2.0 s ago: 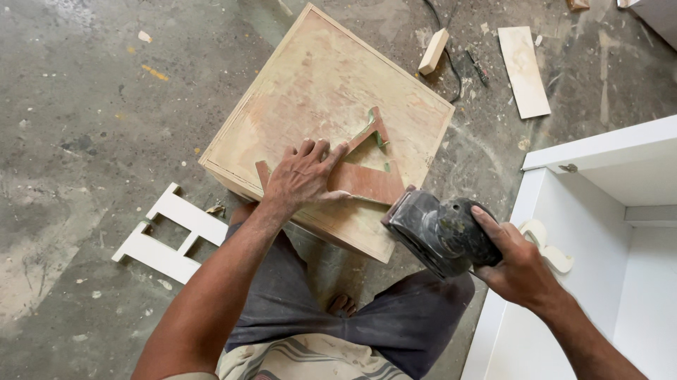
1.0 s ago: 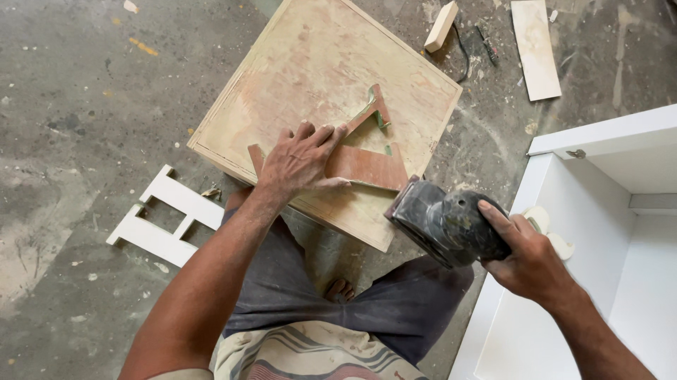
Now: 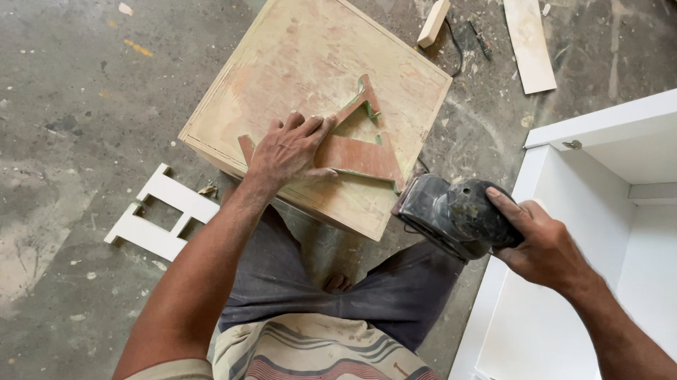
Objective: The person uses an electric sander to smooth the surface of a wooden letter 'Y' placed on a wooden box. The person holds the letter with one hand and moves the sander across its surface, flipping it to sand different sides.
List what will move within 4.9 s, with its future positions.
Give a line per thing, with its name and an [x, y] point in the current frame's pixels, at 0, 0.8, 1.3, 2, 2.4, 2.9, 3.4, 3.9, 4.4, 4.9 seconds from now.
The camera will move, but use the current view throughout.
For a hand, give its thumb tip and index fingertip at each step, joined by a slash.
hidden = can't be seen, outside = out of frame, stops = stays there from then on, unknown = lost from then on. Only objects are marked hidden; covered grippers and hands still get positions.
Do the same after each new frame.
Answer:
black electric palm sander: [456, 215] [449, 205] [451, 206] [451, 210] [454, 215] [462, 213] [435, 190] [412, 181] [379, 165] [382, 164]
left hand: [338, 179]/[332, 116] [339, 179]/[330, 116] [338, 180]/[330, 116] [339, 180]/[331, 116] [338, 179]/[330, 116] [340, 180]/[331, 116] [334, 156]/[327, 123] [295, 127]/[310, 112] [286, 127]/[297, 97] [284, 127]/[298, 96]
right hand: [504, 243]/[496, 194] [503, 233]/[483, 187] [501, 233]/[485, 189] [501, 240]/[489, 193] [503, 240]/[490, 196] [510, 243]/[498, 197] [488, 213]/[464, 171] [462, 197]/[429, 157] [429, 181]/[393, 139] [429, 181]/[399, 139]

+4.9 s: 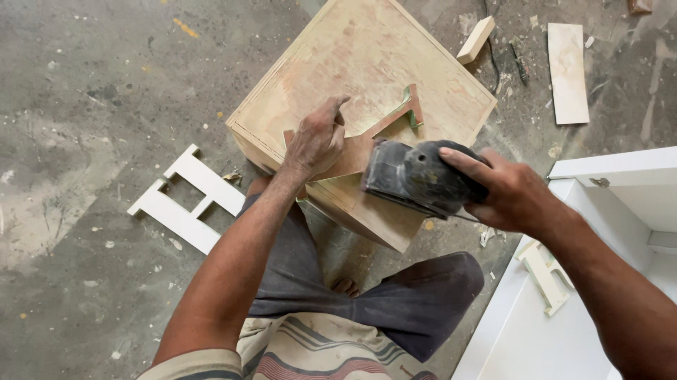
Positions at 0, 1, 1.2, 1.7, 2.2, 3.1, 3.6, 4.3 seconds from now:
black electric palm sander: [423, 177] [409, 171] [400, 165] [399, 156] [453, 179] [385, 161] [362, 146] [335, 153]
brown wooden letter Y: [357, 152] [353, 154] [342, 155] [342, 155] [364, 153] [329, 156] [320, 158] [325, 160]
left hand: [330, 127]/[349, 100] [319, 112]/[325, 84] [303, 111]/[302, 84] [308, 144]/[302, 121] [308, 147]/[302, 123] [287, 163]/[276, 151] [296, 186]/[289, 175] [301, 187]/[296, 181]
right hand: [469, 201]/[447, 155] [432, 199]/[424, 133] [417, 198]/[413, 125] [416, 184]/[415, 116] [473, 207]/[479, 145] [394, 186]/[397, 115] [372, 172]/[379, 93] [346, 176]/[356, 96]

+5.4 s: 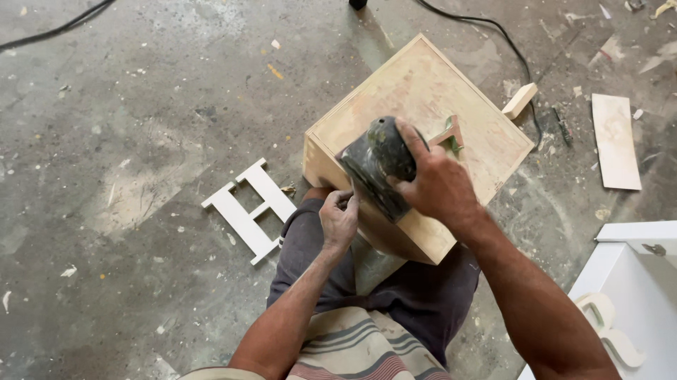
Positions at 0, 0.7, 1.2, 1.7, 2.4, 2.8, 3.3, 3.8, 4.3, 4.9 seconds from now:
black electric palm sander: [382, 164] [392, 169] [421, 162] [435, 157] [403, 175] [399, 177] [385, 166] [380, 160] [378, 161] [452, 174]
brown wooden letter Y: [407, 160] [399, 170] [385, 173] [390, 169] [398, 164] [399, 164] [394, 164] [393, 162] [394, 159] [401, 165]
left hand: [354, 195]/[353, 191] [355, 198]/[351, 192] [354, 198]/[345, 177] [358, 188]/[347, 172] [363, 200]/[354, 179] [366, 200]/[360, 183] [367, 201]/[360, 184] [364, 200]/[356, 183] [369, 202]/[361, 185] [376, 192]/[360, 154]
right hand: [390, 183]/[402, 124] [398, 184]/[416, 122] [426, 180]/[451, 122] [438, 172]/[464, 117] [410, 195]/[413, 125] [415, 196]/[409, 130] [405, 186]/[398, 123] [398, 181]/[391, 114] [397, 182]/[392, 118] [463, 193]/[484, 133]

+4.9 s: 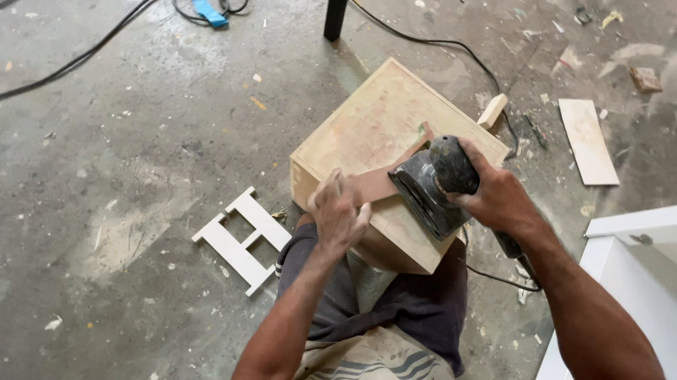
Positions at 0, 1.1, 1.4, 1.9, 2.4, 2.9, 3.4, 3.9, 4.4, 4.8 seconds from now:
black electric palm sander: [436, 183] [443, 200] [422, 187] [410, 182] [403, 177] [398, 174] [403, 177] [394, 174] [412, 176] [393, 166]
brown wooden letter Y: [387, 179] [398, 176] [395, 168] [393, 167] [395, 172] stops
left hand: [366, 208]/[347, 173] [337, 163]/[326, 146] [335, 162]/[332, 157] stops
right hand: [449, 200]/[462, 142] [465, 219]/[460, 155] [446, 207]/[431, 147] [441, 198]/[420, 142] [426, 190]/[406, 132] [421, 187]/[401, 131] [429, 189]/[409, 133] [422, 189]/[402, 134] [448, 189]/[423, 137] [422, 181]/[400, 127]

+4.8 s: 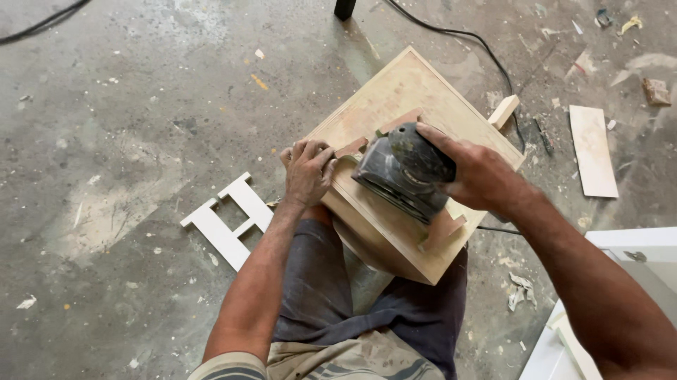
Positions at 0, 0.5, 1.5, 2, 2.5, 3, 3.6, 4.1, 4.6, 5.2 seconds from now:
black electric palm sander: [405, 170] [401, 166] [419, 181] [448, 199] [446, 196] [438, 163] [423, 131] [417, 134] [432, 128] [452, 214]
right hand: [435, 189]/[417, 127] [431, 181]/[412, 119] [450, 200]/[434, 137] [480, 219]/[470, 162] [472, 216]/[462, 152] [459, 179]/[458, 113] [448, 143]/[450, 80] [443, 142]/[446, 76] [457, 141]/[462, 72] [476, 241]/[480, 180]

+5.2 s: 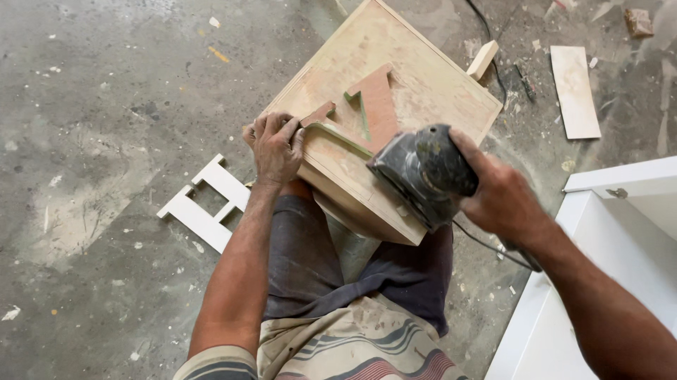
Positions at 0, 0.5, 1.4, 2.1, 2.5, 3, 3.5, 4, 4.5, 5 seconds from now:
black electric palm sander: [425, 173] [439, 179] [456, 162] [440, 180] [496, 149] [547, 200] [492, 208] [488, 210] [482, 208] [478, 203]
left hand: [306, 131]/[300, 121] [305, 131]/[300, 122] [303, 130]/[299, 120] [302, 129]/[297, 118] [307, 133]/[300, 117] [426, 199]/[429, 168] [409, 188]/[410, 151] [410, 180]/[406, 150] stops
right hand: [452, 197]/[451, 133] [469, 202]/[468, 137] [481, 187]/[485, 123] [472, 202]/[468, 139] [508, 174]/[533, 106] [554, 224]/[602, 165] [524, 240]/[534, 179] [523, 243]/[530, 187] [518, 243]/[528, 182] [512, 243]/[527, 182]

